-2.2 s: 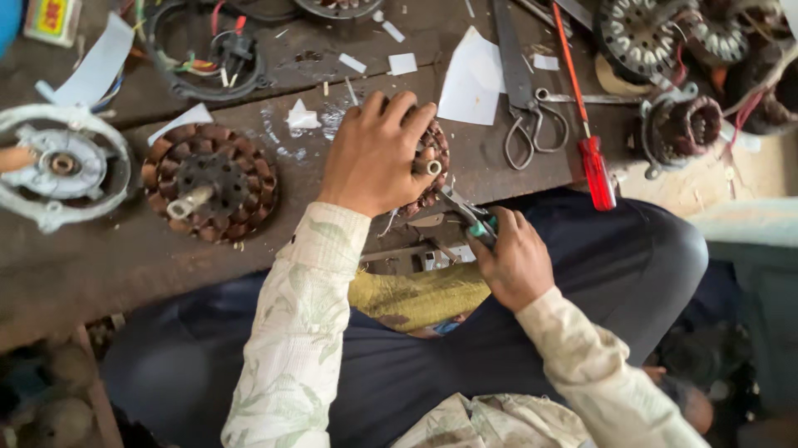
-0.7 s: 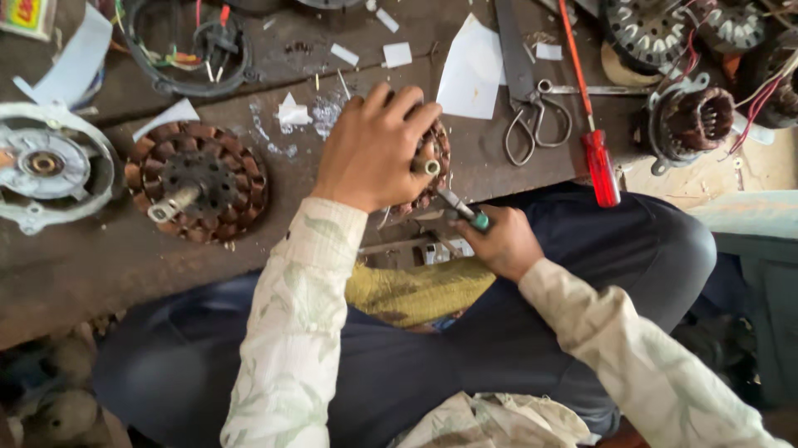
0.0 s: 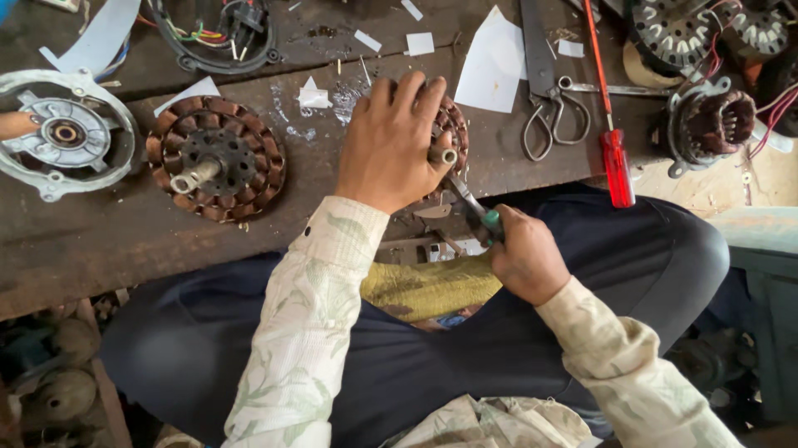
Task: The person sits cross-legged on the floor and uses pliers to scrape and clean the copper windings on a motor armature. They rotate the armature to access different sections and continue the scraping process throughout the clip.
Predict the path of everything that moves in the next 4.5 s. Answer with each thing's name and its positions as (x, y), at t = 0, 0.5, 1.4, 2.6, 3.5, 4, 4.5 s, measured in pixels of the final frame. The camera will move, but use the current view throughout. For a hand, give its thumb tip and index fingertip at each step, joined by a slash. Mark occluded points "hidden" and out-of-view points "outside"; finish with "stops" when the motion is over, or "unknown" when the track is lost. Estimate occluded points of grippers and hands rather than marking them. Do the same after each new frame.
green-handled pliers: (484, 214) (516, 225) (485, 214) (497, 224) (490, 213) (496, 225) (494, 215)
left hand: (446, 138)/(435, 81) (442, 139)/(438, 81) (442, 148)/(441, 98) (442, 155)/(444, 106) (444, 160)/(441, 118) (447, 151)/(446, 113) (443, 152)/(445, 115)
right hand: (498, 243)/(494, 222) (506, 249)/(517, 224) (498, 251)/(495, 221) (508, 242)/(525, 219) (472, 226)/(495, 226) (501, 255)/(514, 234) (503, 244)/(500, 222)

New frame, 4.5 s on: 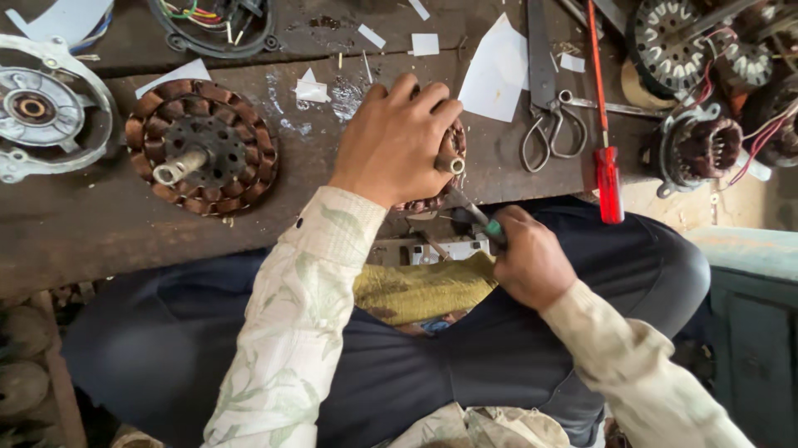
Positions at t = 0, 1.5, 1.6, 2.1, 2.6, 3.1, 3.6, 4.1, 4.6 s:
left hand: (443, 155)/(449, 116) (445, 136)/(446, 84) (445, 138)/(448, 89) (444, 147)/(456, 97) (447, 167)/(454, 113) (455, 168)/(462, 109) (452, 162)/(460, 111) (456, 163)/(471, 112) (450, 158)/(456, 113)
right hand: (494, 253)/(494, 231) (503, 257)/(505, 211) (503, 256)/(503, 211) (501, 246)/(496, 210) (470, 221)/(493, 215) (510, 254)/(505, 224) (502, 239)/(520, 213) (470, 219)/(486, 217) (515, 261)/(500, 219)

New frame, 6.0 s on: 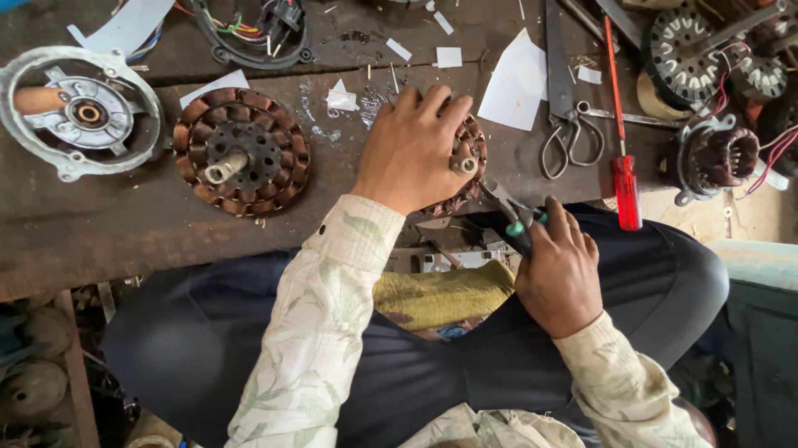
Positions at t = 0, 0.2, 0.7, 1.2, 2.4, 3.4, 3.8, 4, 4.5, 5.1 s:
green-handled pliers: (517, 217) (515, 215) (508, 224) (505, 225) (511, 223) (518, 208) (507, 215) (506, 223) (501, 225) (506, 220)
left hand: (465, 149)/(461, 100) (466, 157)/(460, 102) (468, 177)/(478, 119) (472, 171)/(469, 122) (478, 170)/(471, 130) (465, 147)/(455, 98) (467, 154)/(458, 105) (464, 167)/(463, 109) (466, 170)/(463, 121) (469, 168)/(467, 122)
right hand: (529, 260)/(533, 217) (525, 255)/(532, 219) (523, 254)/(513, 222) (513, 248)/(523, 221) (530, 257)/(523, 233) (522, 244)/(527, 206) (495, 267)/(525, 236) (516, 246)/(509, 222) (506, 251)/(506, 226) (485, 227)/(509, 231)

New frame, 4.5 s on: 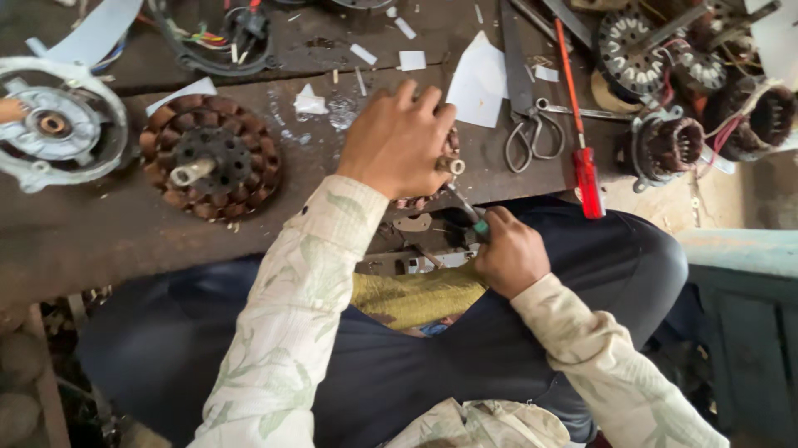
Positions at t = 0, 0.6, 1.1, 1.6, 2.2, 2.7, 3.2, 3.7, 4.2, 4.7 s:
green-handled pliers: (475, 220) (481, 217) (486, 223) (474, 223) (475, 230) (473, 227) (485, 207) (486, 225) (486, 223) (480, 218)
left hand: (438, 168)/(432, 123) (441, 166)/(436, 124) (451, 167)/(449, 129) (444, 167)/(433, 131) (437, 169)/(431, 129) (440, 172)/(446, 128) (439, 154)/(424, 103) (444, 170)/(445, 124) (443, 163)/(447, 126) (439, 170)/(433, 127)
right hand: (482, 244)/(480, 221) (461, 224)/(484, 228) (474, 229)/(497, 233) (489, 249)/(489, 230) (491, 263)/(481, 229) (477, 259)/(462, 249) (495, 246)/(491, 204) (488, 247)/(503, 225) (469, 227)/(482, 223) (497, 245)/(485, 218)

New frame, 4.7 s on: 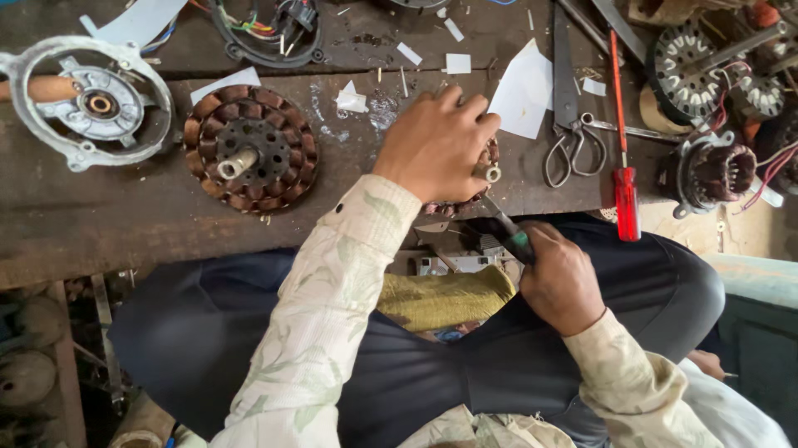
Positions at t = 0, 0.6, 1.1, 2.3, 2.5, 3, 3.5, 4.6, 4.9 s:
green-handled pliers: (512, 231) (511, 237) (517, 234) (523, 223) (517, 224) (507, 231) (512, 233) (509, 237) (498, 241)
left hand: (477, 178)/(477, 132) (484, 184)/(482, 144) (492, 158)/(499, 117) (483, 162)/(479, 115) (488, 174)/(484, 115) (483, 179)/(481, 139) (480, 178)/(481, 134) (477, 181)/(477, 150) (483, 172)/(492, 135)
right hand: (527, 262)/(518, 232) (494, 245)/(520, 245) (510, 252)/(533, 233) (530, 259)/(536, 226) (526, 256)/(530, 229) (518, 278)/(525, 251) (494, 240)/(525, 226) (518, 262)/(515, 244) (497, 264)/(492, 252)

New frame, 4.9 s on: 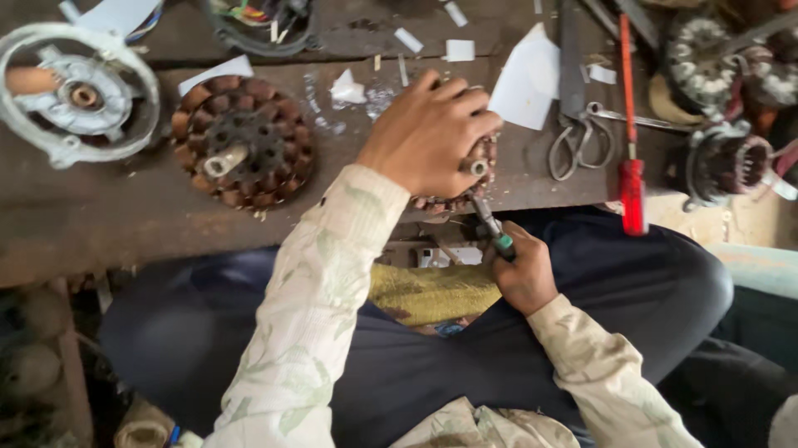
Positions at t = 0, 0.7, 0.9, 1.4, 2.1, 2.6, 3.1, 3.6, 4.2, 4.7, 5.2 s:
green-handled pliers: (496, 233) (513, 211) (510, 218) (503, 222) (515, 238) (510, 220) (506, 221) (534, 227) (523, 220) (521, 219) (515, 215)
left hand: (480, 163)/(489, 124) (465, 154)/(466, 108) (473, 157)/(471, 116) (478, 159)/(476, 121) (477, 160)/(489, 132) (473, 168)/(486, 123) (477, 161)/(487, 134) (475, 143)/(485, 110) (480, 142)/(490, 121) (487, 141)/(491, 123) (487, 150)/(486, 125)
right hand: (496, 256)/(490, 244) (522, 250)/(528, 219) (508, 246)/(513, 220) (486, 231)/(516, 224) (522, 259)/(532, 234) (517, 243)/(516, 218) (491, 232)/(508, 234) (548, 277)/(546, 232) (533, 265)/(538, 216) (528, 270)/(535, 218) (521, 254)/(524, 223)

